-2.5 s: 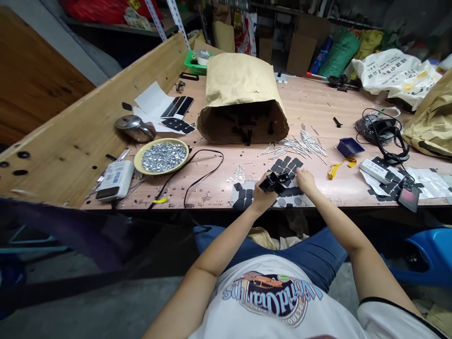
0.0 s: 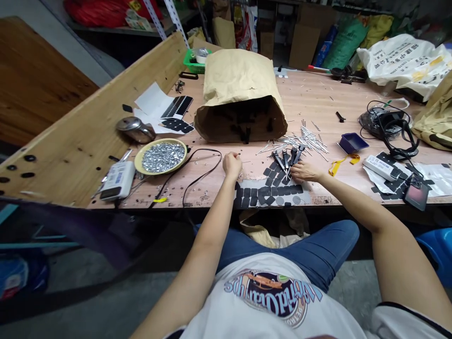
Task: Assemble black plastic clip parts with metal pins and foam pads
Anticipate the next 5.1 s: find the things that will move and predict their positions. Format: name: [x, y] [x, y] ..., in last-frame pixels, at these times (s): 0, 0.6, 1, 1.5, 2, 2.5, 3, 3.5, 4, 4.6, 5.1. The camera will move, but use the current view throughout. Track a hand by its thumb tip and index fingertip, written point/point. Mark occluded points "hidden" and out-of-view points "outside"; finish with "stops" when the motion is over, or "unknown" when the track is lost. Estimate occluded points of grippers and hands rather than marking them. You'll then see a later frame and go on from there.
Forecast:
black plastic clip with metal pin: [297, 156] [296, 159] [282, 177] [281, 186] [282, 204] [287, 213] [307, 199] [303, 200] [291, 207] [274, 218] hidden
left hand: [240, 157]/[242, 157] [244, 166]/[246, 167] [264, 174]/[262, 176] [269, 181]/[268, 184] [276, 196]/[274, 200] [275, 198]/[277, 199] [273, 192]/[272, 186] [263, 185]/[264, 184] [261, 185]/[263, 186] [255, 186]/[257, 186] [241, 167]/[243, 168]
right hand: [293, 176]/[293, 177] [293, 169]/[290, 172] [276, 177]/[275, 179] [276, 189]/[277, 193] [278, 204]/[276, 208] [284, 213]/[277, 210] [295, 199]/[292, 198] [293, 199]/[290, 198] [283, 204]/[279, 201] [273, 210]/[271, 206] [292, 171]/[291, 173]

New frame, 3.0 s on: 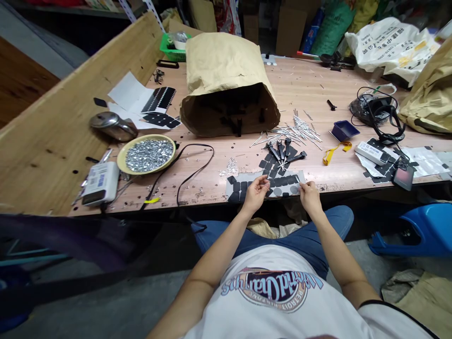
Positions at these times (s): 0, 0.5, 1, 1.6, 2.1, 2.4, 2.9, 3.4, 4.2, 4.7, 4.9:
black plastic clip with metal pin: [304, 188] [300, 189] [288, 197] [273, 209] hidden hidden hidden hidden hidden hidden hidden
black plastic clip with metal pin: [297, 156] [297, 156] [297, 156] [297, 156] [293, 156] [283, 161] [274, 172] [274, 179] [275, 182] [287, 193] [283, 194]
left hand: [271, 184]/[269, 178] [261, 177]/[261, 176] [259, 177]/[260, 178] [252, 178]/[254, 178] [235, 161]/[238, 162] [246, 161]/[245, 161] [259, 168]/[251, 161] [263, 171]/[255, 162] [266, 176]/[261, 165] [262, 174]/[258, 166] [259, 173]/[254, 165]
right hand: [293, 189]/[289, 188] [291, 189]/[287, 189] [281, 195]/[277, 192] [272, 201]/[269, 197] [288, 161]/[287, 164] [277, 164]/[274, 165] [267, 174]/[269, 178] [267, 177]/[270, 185] [270, 183]/[267, 183] [291, 193]/[285, 189] [289, 194]/[282, 190]

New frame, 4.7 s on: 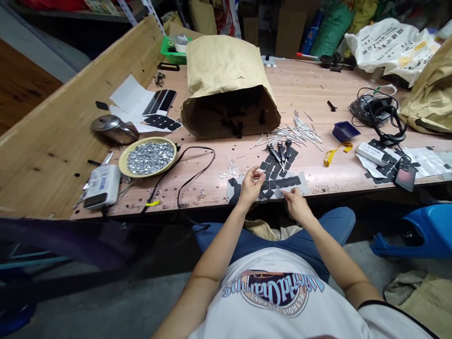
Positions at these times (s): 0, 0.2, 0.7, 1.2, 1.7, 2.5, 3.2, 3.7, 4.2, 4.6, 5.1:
black plastic clip with metal pin: [288, 195] [284, 195] [304, 188] [278, 205] hidden hidden hidden hidden hidden hidden hidden
black plastic clip with metal pin: [273, 152] [273, 152] [273, 152] [273, 152] [274, 153] [269, 172] [271, 180] [293, 185] [286, 195] [288, 195] [284, 203]
left hand: [263, 175]/[258, 167] [259, 175]/[255, 167] [257, 175]/[253, 167] [256, 176]/[253, 169] [229, 170]/[231, 169] [256, 169]/[250, 167] [263, 175]/[255, 166] [268, 180]/[263, 172] [262, 175]/[259, 170] [262, 175]/[260, 170] [256, 175]/[254, 172]
right hand: [291, 194]/[285, 191] [289, 195]/[282, 191] [294, 192]/[288, 188] [278, 203]/[271, 199] [279, 167]/[281, 170] [263, 175]/[263, 177] [265, 178]/[267, 182] [291, 189]/[284, 183] [289, 195]/[284, 191] [288, 195]/[282, 191] [279, 206]/[272, 198]

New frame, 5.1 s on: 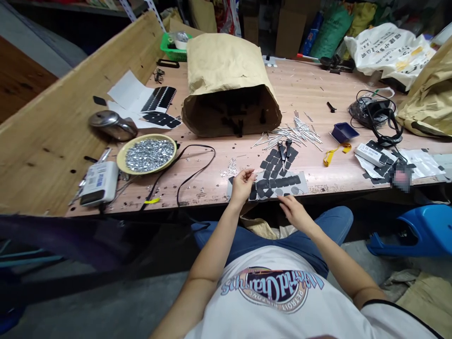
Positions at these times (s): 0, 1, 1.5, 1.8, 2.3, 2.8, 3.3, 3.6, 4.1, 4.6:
black plastic clip with metal pin: [281, 151] [281, 151] [282, 152] [282, 152] [271, 170] [272, 176] [292, 183] [291, 188] [283, 193] [281, 201]
left hand: [257, 174]/[255, 171] [272, 187]/[270, 191] [243, 169]/[244, 172] [236, 159]/[236, 159] [255, 162]/[249, 162] [261, 170]/[251, 164] [270, 177]/[262, 166] [266, 173]/[259, 164] [263, 173]/[258, 165] [258, 173]/[254, 166]
right hand: [279, 205]/[273, 197] [279, 195]/[271, 190] unknown

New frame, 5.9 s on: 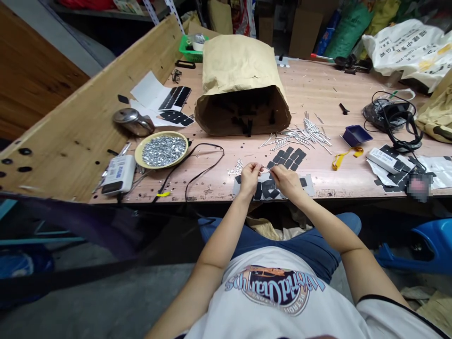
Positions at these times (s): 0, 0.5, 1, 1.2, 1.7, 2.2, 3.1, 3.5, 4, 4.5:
black plastic clip with metal pin: [275, 171] [276, 174] [279, 180] [279, 180] [280, 181] [280, 183] [281, 185] [283, 186] [283, 189] [284, 193]
left hand: [261, 162]/[259, 166] [266, 166]/[258, 165] [270, 174]/[262, 164] [271, 174]/[262, 163] [271, 175]/[263, 161] [272, 179]/[266, 161] [275, 185]/[274, 183] [276, 185]/[276, 186] [277, 187]/[277, 190] [279, 190]/[277, 195]
right hand: [270, 171]/[270, 174] [272, 175]/[272, 178] [273, 180]/[273, 183] [273, 179]/[273, 183] [273, 180]/[277, 185] [274, 182]/[276, 187] [277, 185]/[277, 187] [278, 185]/[278, 188] [281, 187]/[280, 191] [281, 193]/[281, 193]

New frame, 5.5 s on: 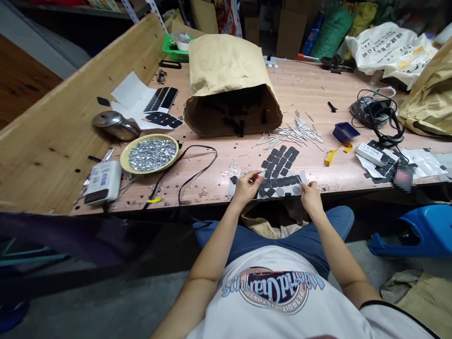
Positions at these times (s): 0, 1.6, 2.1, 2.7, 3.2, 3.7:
heap of black plastic clip parts: hidden hidden hidden [239, 121] [246, 144] [247, 149]

